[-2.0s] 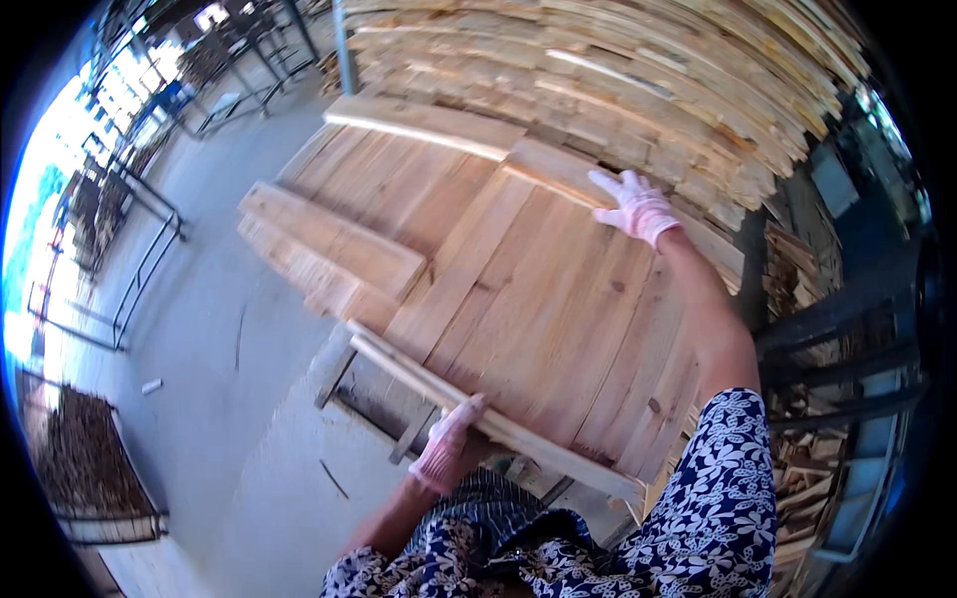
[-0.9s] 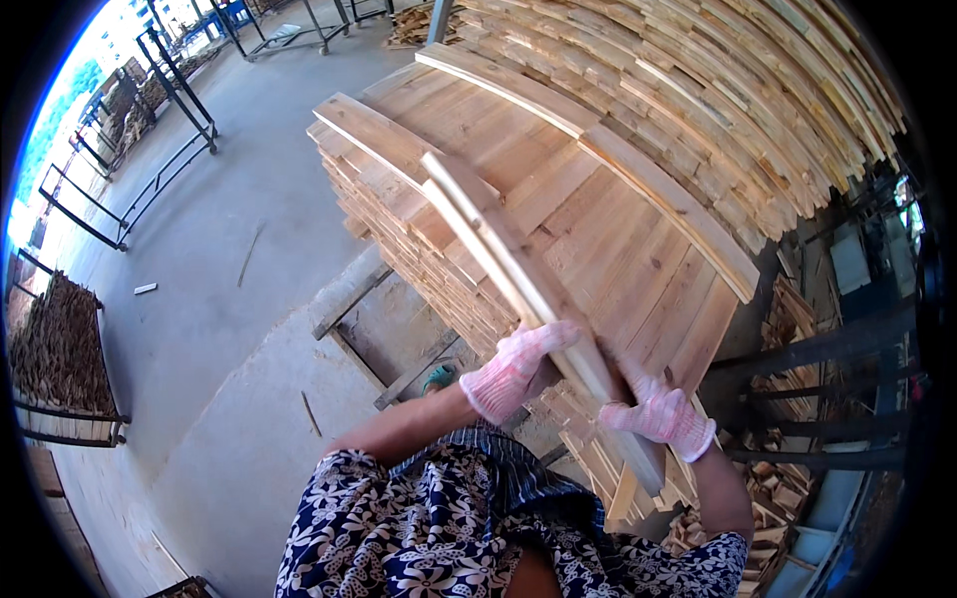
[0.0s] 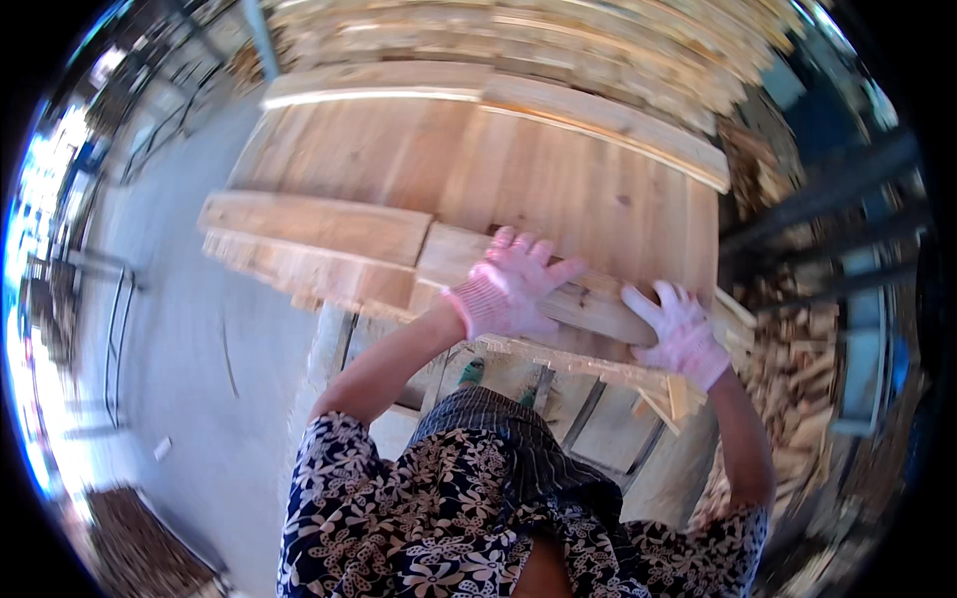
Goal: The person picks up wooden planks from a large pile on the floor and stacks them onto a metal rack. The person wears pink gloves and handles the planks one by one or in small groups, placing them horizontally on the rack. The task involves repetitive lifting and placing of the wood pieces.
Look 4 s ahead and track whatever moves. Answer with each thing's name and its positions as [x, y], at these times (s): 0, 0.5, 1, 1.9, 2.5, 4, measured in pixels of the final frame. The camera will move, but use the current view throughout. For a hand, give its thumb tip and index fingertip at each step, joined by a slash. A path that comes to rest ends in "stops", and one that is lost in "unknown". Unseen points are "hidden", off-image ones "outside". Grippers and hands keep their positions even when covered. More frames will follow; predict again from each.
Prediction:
pair of pale wooden planks: [538, 292] [575, 310] [561, 280] stops
bundle of wooden planks: hidden [703, 328] [703, 328] [684, 312] [682, 334] [629, 393]
left hand: [550, 326]/[571, 261] [618, 452]/[648, 427] [608, 444]/[604, 438] [702, 292]/[696, 262] [694, 314]/[686, 295] [626, 387]/[608, 388]
right hand: [639, 356]/[628, 294] [689, 346]/[705, 335] [670, 418]/[665, 413] [677, 336]/[661, 348] [673, 360]/[659, 356] [640, 430]/[631, 423]

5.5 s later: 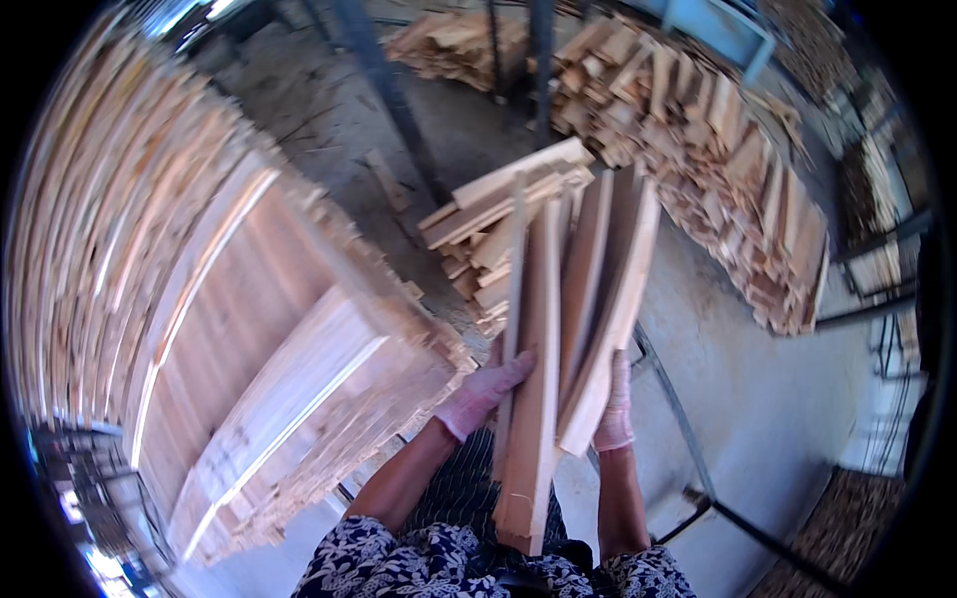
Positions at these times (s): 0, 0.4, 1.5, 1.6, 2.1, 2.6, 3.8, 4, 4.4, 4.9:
bundle of wooden planks: [565, 336] [498, 254] [262, 422] [266, 419] [251, 430] stops
narrow wooden plank: hidden hidden hidden [590, 303] [590, 303] [590, 303] [567, 320] [587, 342] [700, 311] hidden
left hand: [528, 352]/[518, 335] [368, 418]/[352, 335] [180, 449]/[192, 428] [179, 450]/[189, 429] [155, 551]/[102, 469] [585, 418]/[580, 406] [522, 301]/[505, 290] [522, 302]/[507, 293] [563, 370]/[553, 358] [573, 448]/[563, 440]
right hand: [626, 355]/[590, 344] [577, 328]/[533, 290] [565, 348]/[565, 329] [588, 373]/[589, 363] [570, 433]/[574, 423] [582, 442]/[583, 440] [557, 355]/[569, 352] [580, 418]/[596, 420] [654, 424]/[674, 421] [648, 325]/[658, 305]

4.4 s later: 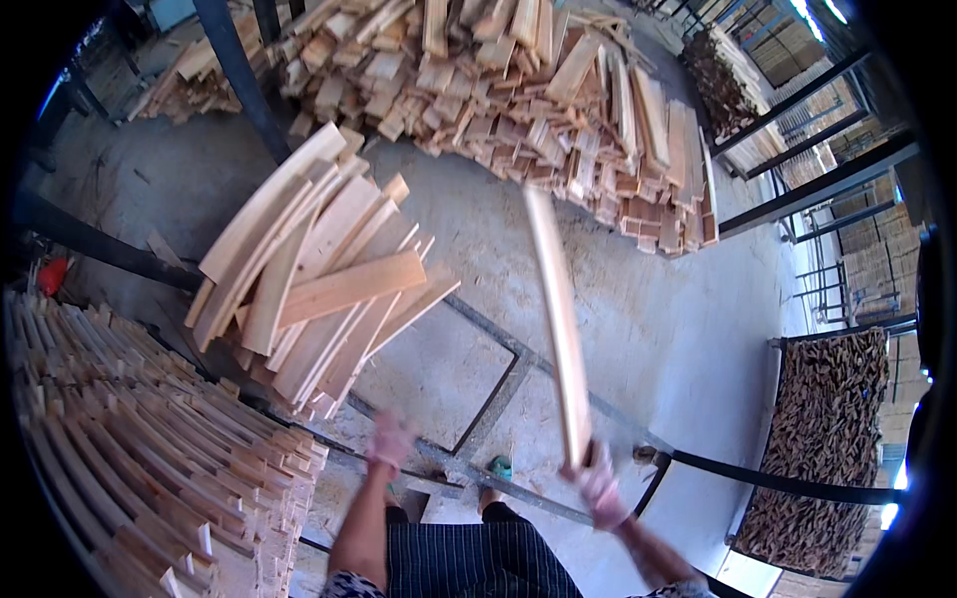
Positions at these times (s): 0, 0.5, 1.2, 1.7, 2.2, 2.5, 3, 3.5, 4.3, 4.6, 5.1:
left hand: [415, 427]/[400, 414] [475, 509]/[459, 500] [444, 532]/[427, 526] [561, 559]/[560, 550] [514, 561]/[514, 557] [521, 579]/[502, 574] unknown
right hand: [556, 469]/[583, 445] [492, 343]/[498, 305] outside [763, 596]/[764, 597] [771, 552]/[777, 545] [670, 551]/[672, 535] outside/[409, 589] unknown

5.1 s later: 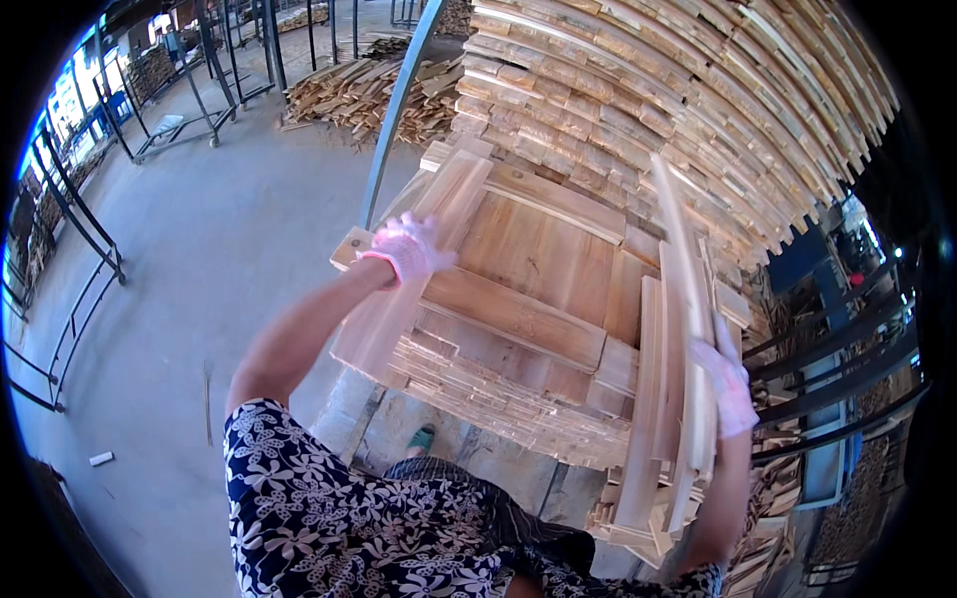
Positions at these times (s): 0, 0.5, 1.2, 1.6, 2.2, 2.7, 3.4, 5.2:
small bunch of wooden planks: [416, 262] [437, 228] [404, 220] [398, 214] [410, 209] stops
flat wooden plank: [688, 321] [543, 269] [465, 234] [443, 227] stops
pair of pinkish wooden planks: [646, 396] [646, 396] [646, 396] [646, 396] [646, 396] [664, 375] [578, 286] [500, 257]
left hand: [440, 260]/[425, 219] [459, 219]/[448, 189] [412, 183]/[400, 187] [390, 198]/[393, 190] [639, 329]/[617, 309] [683, 327]/[653, 287] [603, 266]/[587, 220] [413, 201]/[402, 207]
right hand: [706, 347]/[704, 321] [524, 278]/[564, 254] [446, 231]/[486, 215] [424, 212]/[447, 209] [697, 359]/[721, 346] [716, 382]/[743, 368] [722, 362]/[749, 341] [522, 248]/[571, 237]

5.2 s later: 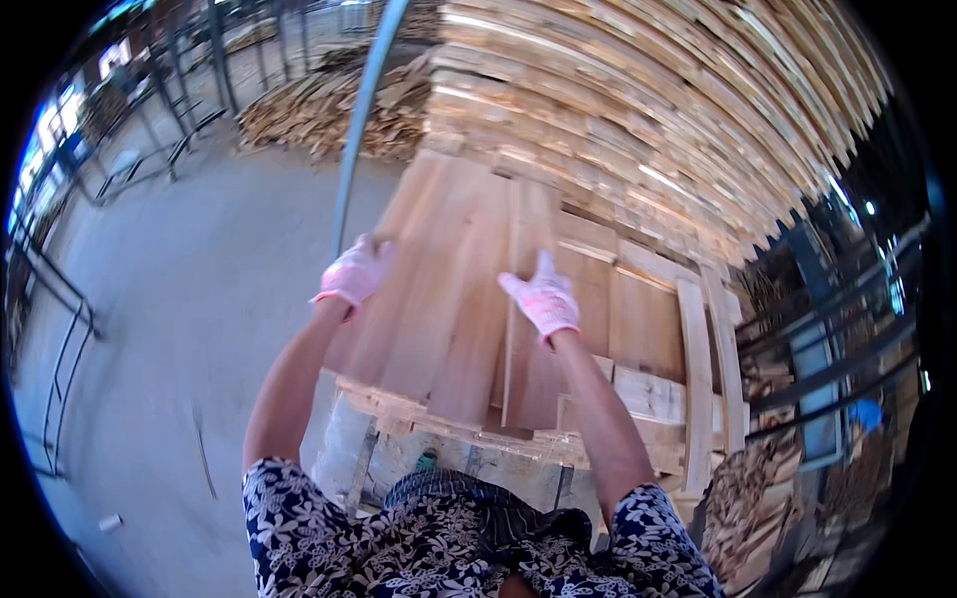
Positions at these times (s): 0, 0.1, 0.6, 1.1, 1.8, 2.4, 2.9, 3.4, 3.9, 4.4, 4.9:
long wooden plank: [697, 381] [697, 381] [692, 380] [692, 364] [564, 319] [561, 318] [561, 318] [561, 318] hidden hidden hidden
brownish wooden plank: [727, 359] [727, 359] [727, 359] [727, 359] [727, 359] [716, 327] [677, 329] [602, 329] [586, 321] [586, 321] hidden
left hand: [377, 245]/[364, 249] [367, 253]/[361, 250] [379, 258]/[370, 244] [390, 226]/[367, 233] [397, 222]/[367, 229] [346, 235]/[326, 217] [391, 232]/[364, 214] [392, 230]/[367, 213] [543, 328]/[538, 296] [653, 487]/[664, 469] [658, 508]/[655, 499]
right hand: [504, 281]/[551, 257] [498, 279]/[542, 256] [687, 382]/[713, 357] [674, 375]/[700, 344] [548, 288]/[575, 269] [681, 323]/[703, 311] [665, 337]/[686, 316] [589, 310]/[603, 289] [663, 421]/[685, 395] [588, 573]/[582, 568] [605, 548]/[598, 546]

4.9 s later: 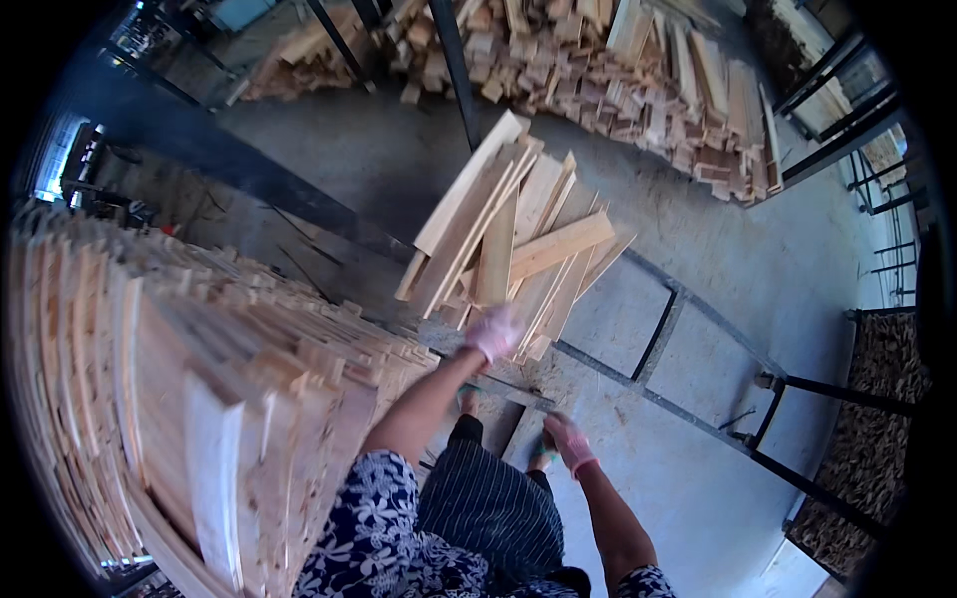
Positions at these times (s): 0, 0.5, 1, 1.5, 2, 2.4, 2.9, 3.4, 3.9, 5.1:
bundle of tan wooden planks: [476, 212] [474, 215] [486, 206] [485, 212] [477, 209] [479, 219] [520, 287] [523, 393] [507, 369] [165, 478]
left hand: [523, 319]/[511, 305] [454, 220]/[429, 214] [467, 257]/[437, 226] [468, 262]/[439, 220] [452, 249]/[433, 223] [451, 243]/[429, 216] [513, 322]/[495, 316] [535, 403]/[539, 398] [507, 368]/[517, 364] [145, 487]/[137, 458]
right hand: [544, 420]/[544, 412] [508, 278]/[516, 282] [483, 279]/[516, 269] [473, 269]/[512, 276] [456, 259]/[494, 270] [471, 256]/[482, 268] [550, 355]/[576, 324] [600, 410]/[608, 378] [558, 375]/[557, 371] [184, 450]/[183, 383]

